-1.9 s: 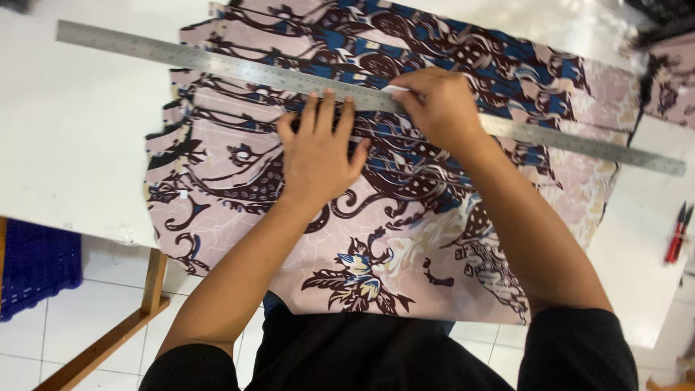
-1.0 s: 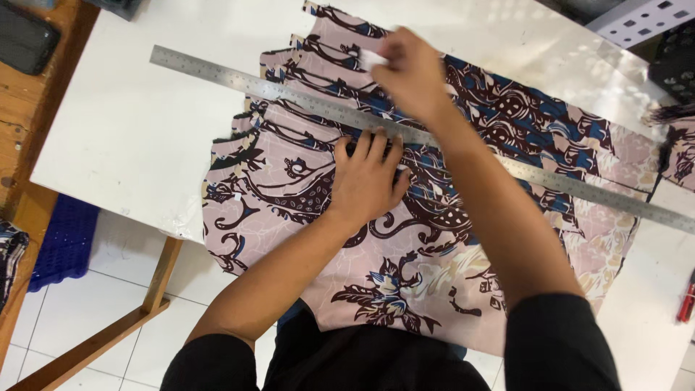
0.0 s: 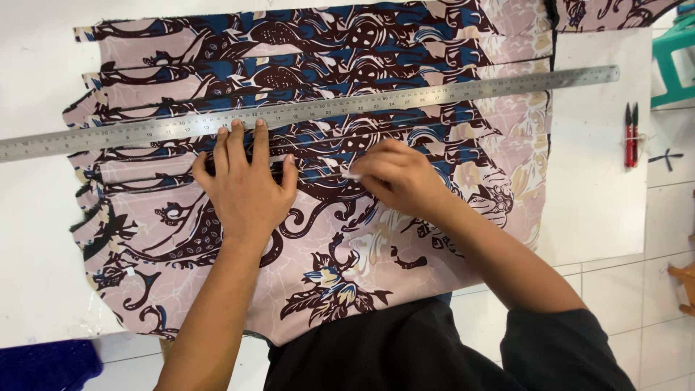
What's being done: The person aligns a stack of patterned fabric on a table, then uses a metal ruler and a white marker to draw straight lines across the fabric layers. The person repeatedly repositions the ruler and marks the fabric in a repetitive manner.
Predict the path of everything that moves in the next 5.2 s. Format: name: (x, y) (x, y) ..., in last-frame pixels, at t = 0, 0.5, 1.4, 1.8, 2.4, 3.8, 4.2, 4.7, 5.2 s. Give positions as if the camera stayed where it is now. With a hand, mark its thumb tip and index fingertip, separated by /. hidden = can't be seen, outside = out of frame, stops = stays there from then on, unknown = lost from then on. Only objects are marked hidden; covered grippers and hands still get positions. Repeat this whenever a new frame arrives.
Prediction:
long metal ruler: (299, 112) (301, 107) (319, 109) (341, 104) (358, 107) (332, 97) (316, 101) (307, 115) (307, 112)
white tailor's chalk: (352, 175) (360, 88) (492, 86) (542, 85) (553, 100) (482, 95) (474, 89) (438, 103) (428, 101)
left hand: (287, 158)/(259, 123) (284, 155)/(256, 120) (295, 158)/(264, 124) (291, 156)/(265, 132) (284, 158)/(263, 139) (289, 152)/(253, 108) (286, 140)/(250, 113) (282, 148)/(243, 129) (280, 157)/(241, 136)
right hand: (363, 170)/(359, 166) (365, 88)/(362, 82) (565, 74)/(558, 70) (546, 90)/(546, 78) (553, 104)/(554, 97) (484, 101)/(480, 91) (472, 94)/(471, 88) (443, 103)/(441, 98) (428, 101)/(429, 91)

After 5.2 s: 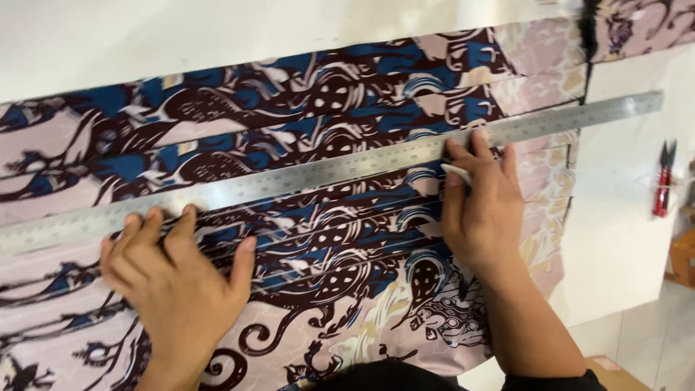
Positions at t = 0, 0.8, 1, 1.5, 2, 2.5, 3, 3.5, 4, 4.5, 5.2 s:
long metal ruler: (282, 182) (290, 175) (290, 176) (290, 173) (290, 175) (276, 184) (281, 182) (299, 178) (298, 174) (275, 172) (232, 185)
white tailor's chalk: (456, 173) (452, 171) (453, 172) (454, 169) (453, 170) (453, 174) (458, 178) (464, 180) (462, 177) (460, 171) (289, 181)
left hand: (247, 241)/(184, 214) (240, 249)/(171, 215) (239, 250)/(170, 216) (240, 248)/(167, 220) (238, 249)/(165, 219) (248, 253)/(176, 224) (261, 260)/(190, 216) (264, 261)/(193, 213) (263, 258)/(192, 211) (258, 253)/(186, 201) (264, 247)/(187, 189)
right hand: (455, 171)/(459, 159) (451, 173)/(455, 157) (451, 174)/(454, 157) (453, 171)/(455, 157) (451, 173)/(453, 161) (454, 174)/(454, 163) (457, 176)/(459, 160) (462, 180)/(466, 164) (458, 175)/(464, 162) (461, 170)/(468, 152) (300, 185)/(299, 171)

